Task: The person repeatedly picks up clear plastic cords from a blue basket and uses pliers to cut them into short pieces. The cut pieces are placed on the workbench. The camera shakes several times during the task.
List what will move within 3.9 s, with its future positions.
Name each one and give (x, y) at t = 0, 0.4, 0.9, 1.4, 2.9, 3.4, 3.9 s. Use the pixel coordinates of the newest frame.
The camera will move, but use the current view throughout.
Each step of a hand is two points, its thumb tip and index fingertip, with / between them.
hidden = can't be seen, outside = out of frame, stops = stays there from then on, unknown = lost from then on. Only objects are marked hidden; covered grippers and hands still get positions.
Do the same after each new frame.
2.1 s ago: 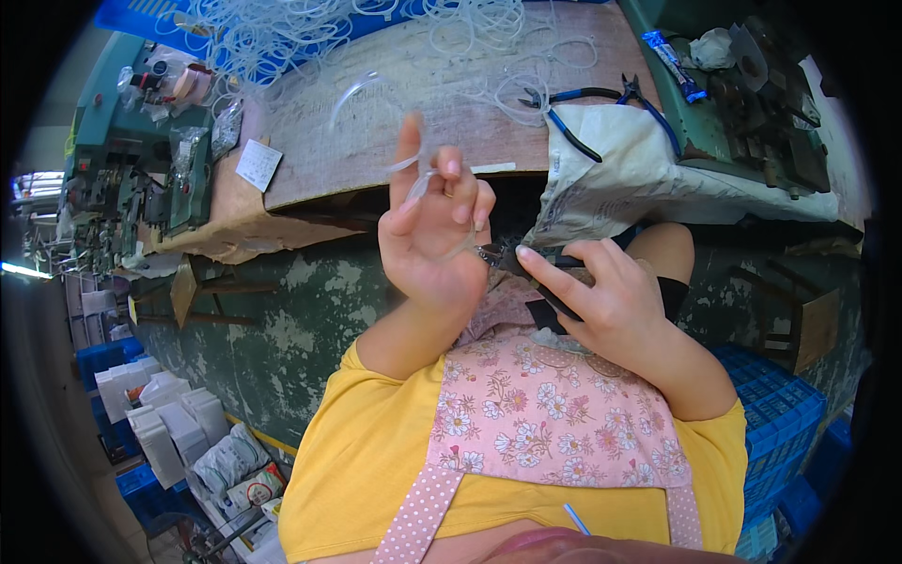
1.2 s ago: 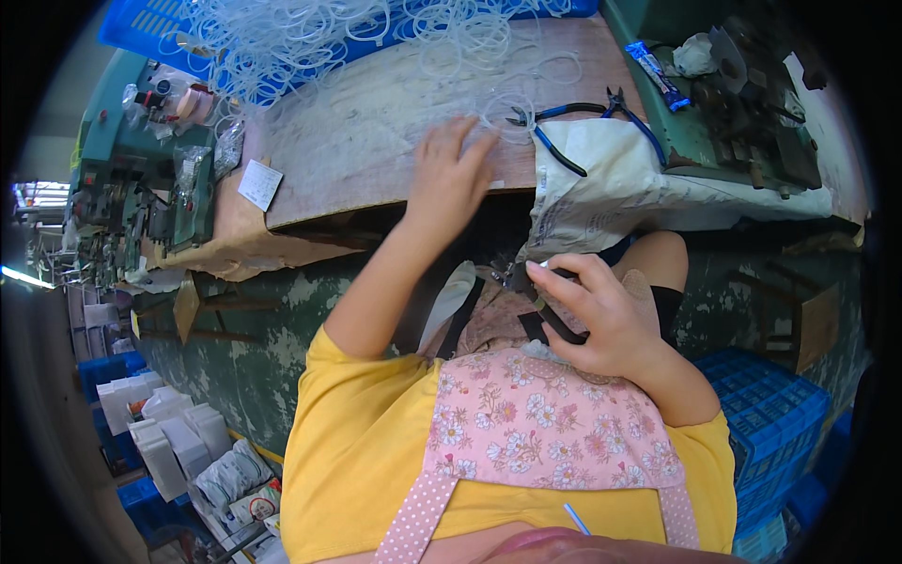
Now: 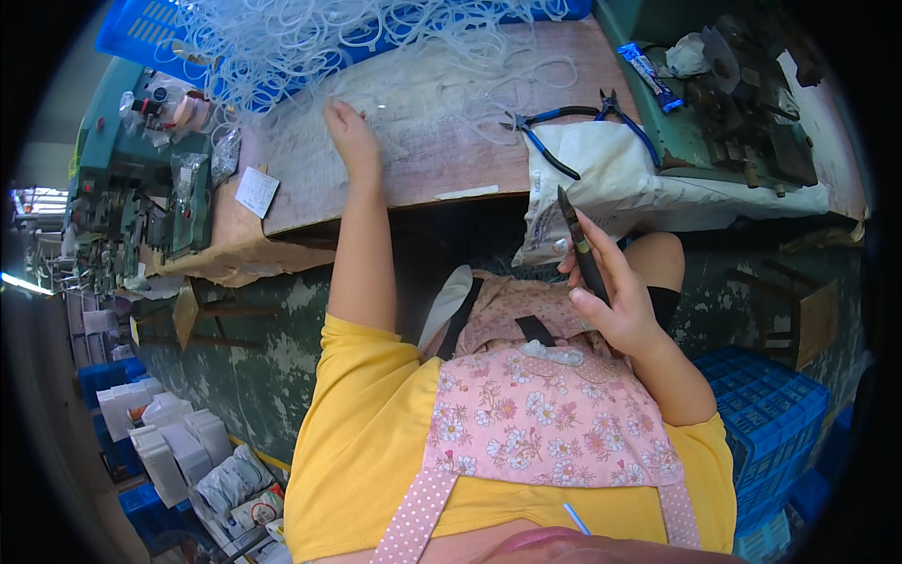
black-handled cutting pliers: (582, 247) (582, 254) (569, 251) (567, 246) (555, 273) (539, 304) (512, 288)
clear plastic eyeglass frame: hidden hidden (446, 134) (361, 96) (446, 175) (470, 195) (401, 194)
left hand: (348, 95)/(330, 95) (374, 89)/(342, 45) (430, 163)/(419, 107) (373, 108)/(323, 83) (414, 188)/(454, 131) (473, 308)/(390, 169) (351, 190)/(393, 129)
right hand: (570, 297)/(573, 217) (573, 304)/(574, 222) (563, 298)/(559, 226) (560, 291)/(558, 219) (561, 301)/(529, 254) (569, 373)/(526, 285) (544, 336)/(506, 280)

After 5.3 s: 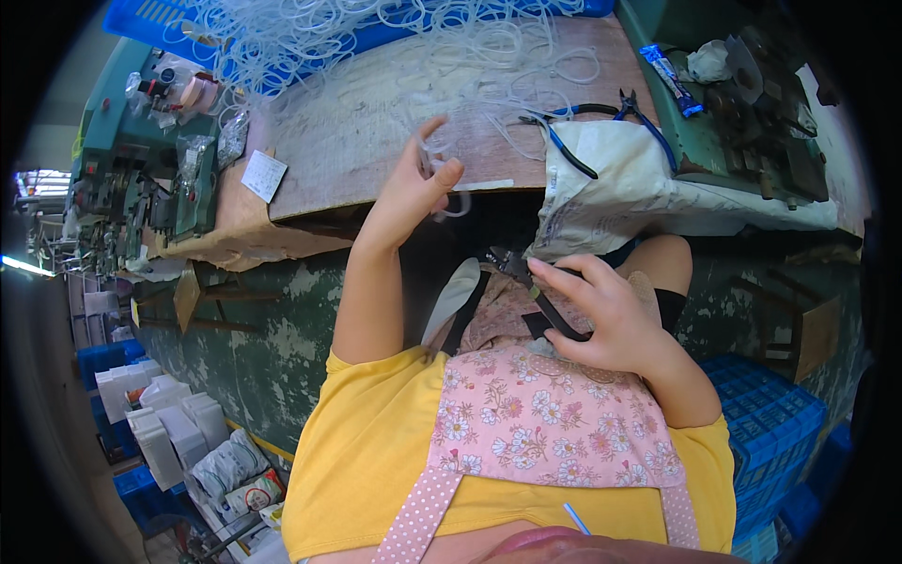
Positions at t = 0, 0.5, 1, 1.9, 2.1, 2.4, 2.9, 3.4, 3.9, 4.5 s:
black-handled cutting pliers: (534, 281) (527, 279) (526, 289) (535, 279) (530, 284) (530, 284) (542, 270) (549, 286) (533, 303) (531, 278)
clear plastic eyeglass frame: (437, 158) (434, 170) (426, 177) (425, 166) (419, 173) (415, 179) (478, 170) (527, 228) hidden hidden
clear plastic eyeglass frame: hidden hidden hidden hidden hidden hidden hidden (514, 118) (516, 117) (428, 162)
left hand: (458, 157)/(453, 145) (427, 163)/(430, 120) (419, 184)/(422, 135) (414, 207)/(414, 119) (409, 218)/(403, 123) (405, 224)/(400, 125) (439, 187)/(493, 124) (508, 213)/(510, 191) (503, 99)/(521, 91) (366, 148)/(423, 155)
right hand: (556, 332)/(533, 264) (547, 325)/(526, 261) (557, 342)/(520, 282) (559, 326)/(535, 264) (555, 332)/(524, 273) (555, 326)/(523, 276) (574, 301)/(538, 258) (567, 324)/(544, 271) (556, 346)/(532, 290) (558, 323)/(532, 263)

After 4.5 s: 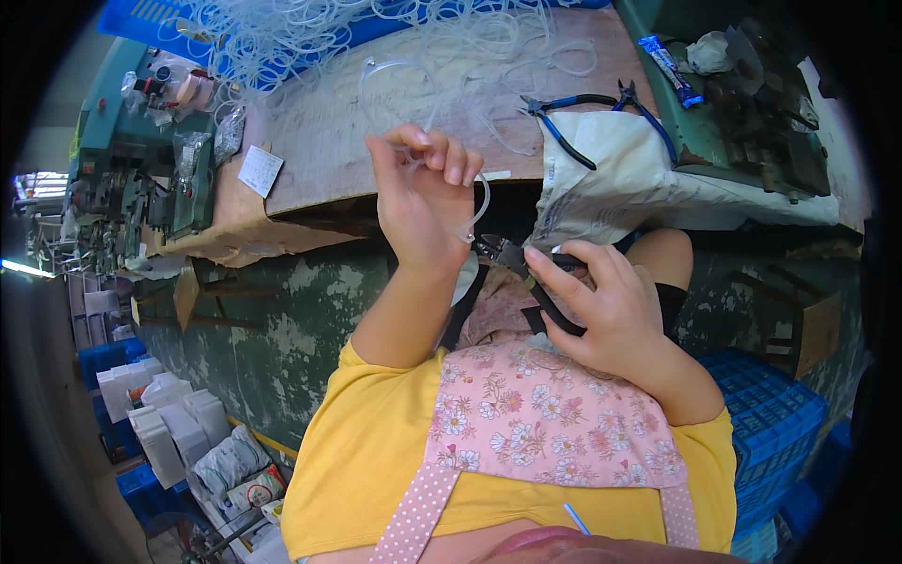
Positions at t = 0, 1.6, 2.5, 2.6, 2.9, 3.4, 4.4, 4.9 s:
black-handled cutting pliers: (528, 271) (577, 281) (528, 274) (528, 275) (563, 249) (559, 274) (589, 247) (526, 273)
clear plastic eyeglass frame: (421, 152) (497, 235) (412, 170) (416, 169) (460, 159) (494, 252) hidden hidden
clear plastic eyeglass frame: (496, 110) (496, 110) (496, 110) (496, 110) (496, 110) (496, 110) (467, 118) (417, 165)
left hand: (359, 140)/(416, 146) (546, 269)/(448, 215) (398, 213)/(401, 121) (401, 208)/(411, 119) (427, 183)/(469, 117) (499, 203)/(497, 156) (458, 124)/(462, 122) (374, 158)/(430, 166)
right hand: (557, 316)/(529, 255) (613, 350)/(555, 246) (561, 307)/(520, 265) (561, 303)/(520, 263) (579, 284)/(552, 236) (569, 309)/(555, 255) (567, 309)/(573, 211) (556, 313)/(519, 261)

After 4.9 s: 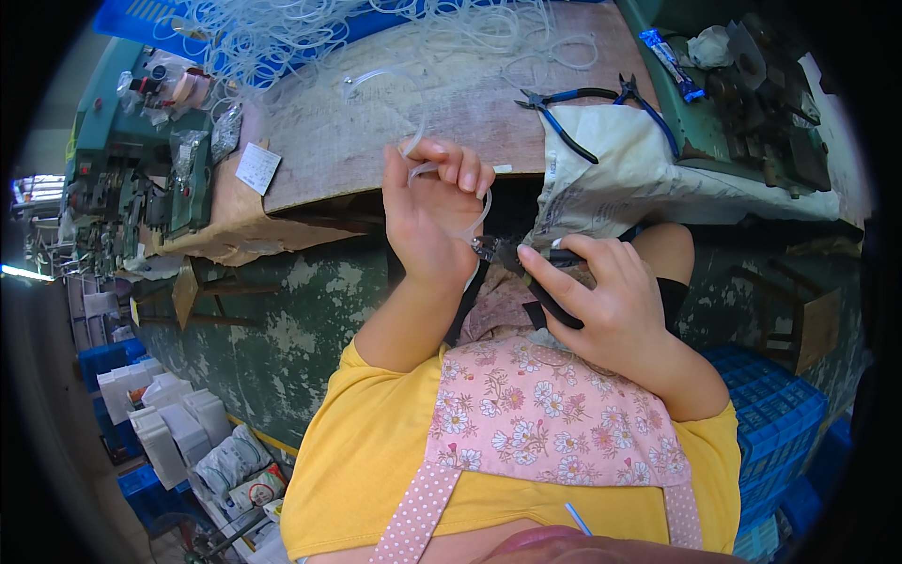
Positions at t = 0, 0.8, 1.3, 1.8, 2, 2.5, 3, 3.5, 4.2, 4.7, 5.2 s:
black-handled cutting pliers: (528, 268) (570, 281) (530, 266) (530, 264) (538, 257) (552, 268) (553, 275) (559, 246) (539, 276) (553, 246) (531, 266)
clear plastic eyeglass frame: (419, 158) (492, 193) (404, 167) (410, 157) (454, 150) (528, 204) hidden hidden hidden hidden hidden
clear plastic eyeglass frame: (551, 59) (551, 59) (551, 59) (551, 59) (551, 59) (551, 59) (542, 54) (439, 119) (496, 167) (414, 152) (406, 164)
left hand: (374, 152)/(431, 160) (519, 255)/(428, 164) (393, 191)/(385, 110) (400, 186)/(406, 100) (428, 165)/(459, 92) (503, 194)/(518, 147) (547, 56)/(525, 46) (439, 104)/(446, 57) (428, 137)/(486, 102) (413, 187)/(399, 113) (399, 207)/(389, 114)
right hand: (559, 308)/(522, 256) (586, 341)/(549, 247) (559, 299)/(529, 251) (565, 294)/(522, 252) (580, 283)/(539, 241) (569, 301)/(547, 250) (567, 315)/(550, 258) (565, 290)/(560, 220) (569, 305)/(528, 257) (566, 302)/(551, 220) (563, 306)/(525, 255)

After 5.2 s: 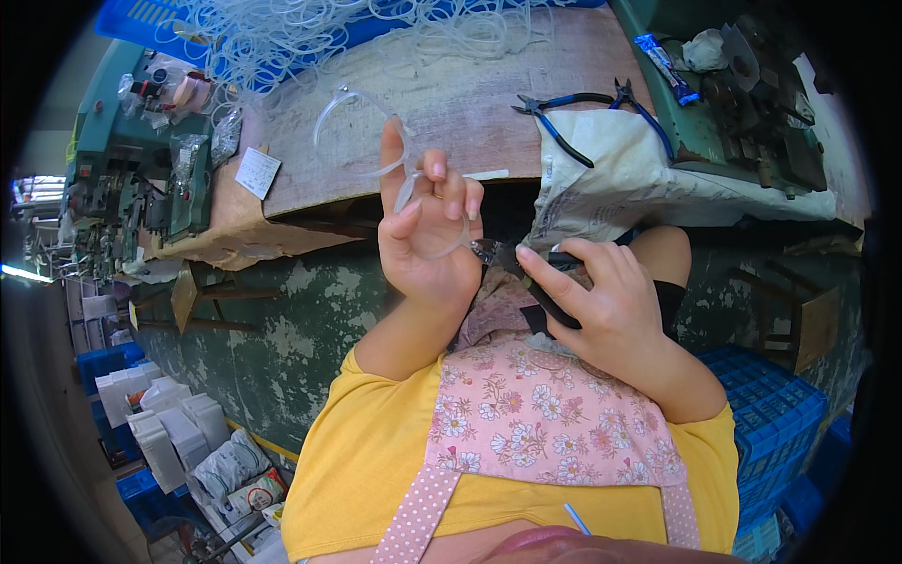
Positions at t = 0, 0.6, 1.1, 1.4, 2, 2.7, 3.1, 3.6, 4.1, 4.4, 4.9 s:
black-handled cutting pliers: (527, 269) (578, 242) (556, 269) (557, 274) (547, 249) (530, 267) (536, 263) (540, 271) (565, 259) (546, 269) (605, 215)
clear plastic eyeglass frame: (404, 169) (462, 146) (534, 232) hidden hidden hidden hidden hidden hidden hidden hidden
clear plastic eyeglass frame: hidden hidden hidden (531, 26) (415, 127) (409, 165) (421, 155) (430, 155) (481, 154) (493, 160) (429, 158)
left hand: (398, 211)/(388, 119) (437, 168)/(476, 102) (526, 130)/(521, 101) (560, 40)/(541, 29) (368, 99)/(421, 69) (321, 153)/(426, 80) (335, 131)/(452, 74) (350, 122)/(474, 75) (440, 94)/(556, 113) (423, 100)/(530, 99) (381, 162)/(445, 99)
right hand: (560, 308)/(521, 258) (579, 281)/(560, 229) (571, 307)/(554, 253) (569, 311)/(554, 256) (554, 291)/(545, 222) (565, 293)/(525, 256) (572, 291)/(537, 247) (569, 301)/(535, 260) (583, 291)/(548, 249) (573, 302)/(535, 257) (580, 327)/(574, 195)

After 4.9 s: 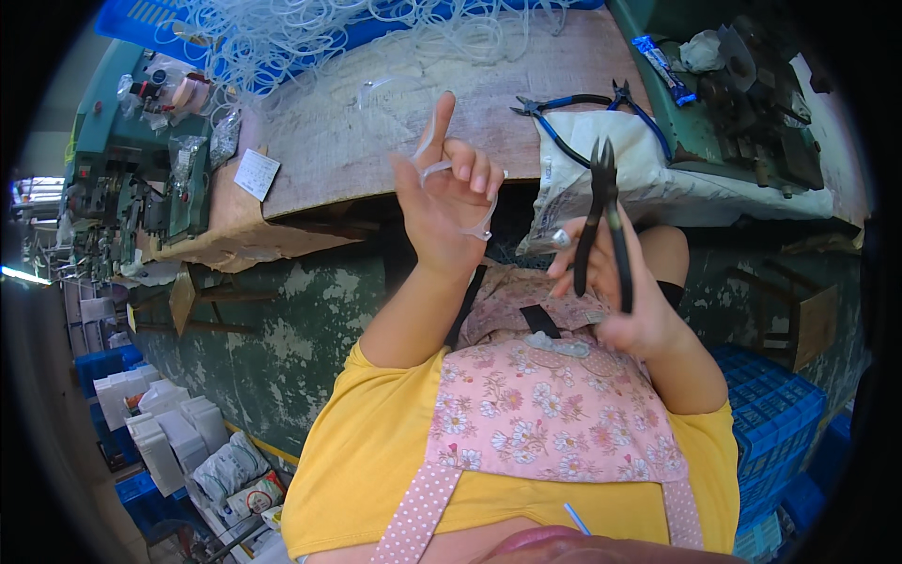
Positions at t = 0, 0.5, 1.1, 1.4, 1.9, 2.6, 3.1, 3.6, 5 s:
black-handled cutting pliers: (605, 214) (529, 275) (538, 287) (549, 286) (550, 281) (530, 271) (528, 270) (583, 271) (558, 262)
clear plastic eyeglass frame: hidden hidden hidden (445, 48) (435, 83) (427, 157) (425, 165) (506, 242) (467, 151)
left hand: (382, 163)/(445, 101) (339, 169)/(438, 93) (451, 55)/(464, 26) (445, 65)/(461, 42) (435, 93)/(427, 81) (368, 148)/(426, 113) (369, 155)/(443, 112) (529, 245)/(452, 176) (442, 167)/(474, 113)
right hand: (580, 325)/(574, 195) (558, 314)/(526, 262) (563, 330)/(536, 269) (568, 333)/(545, 272) (563, 328)/(549, 253) (556, 309)/(527, 255) (562, 307)/(524, 262) (644, 348)/(552, 248) (564, 290)/(545, 237)

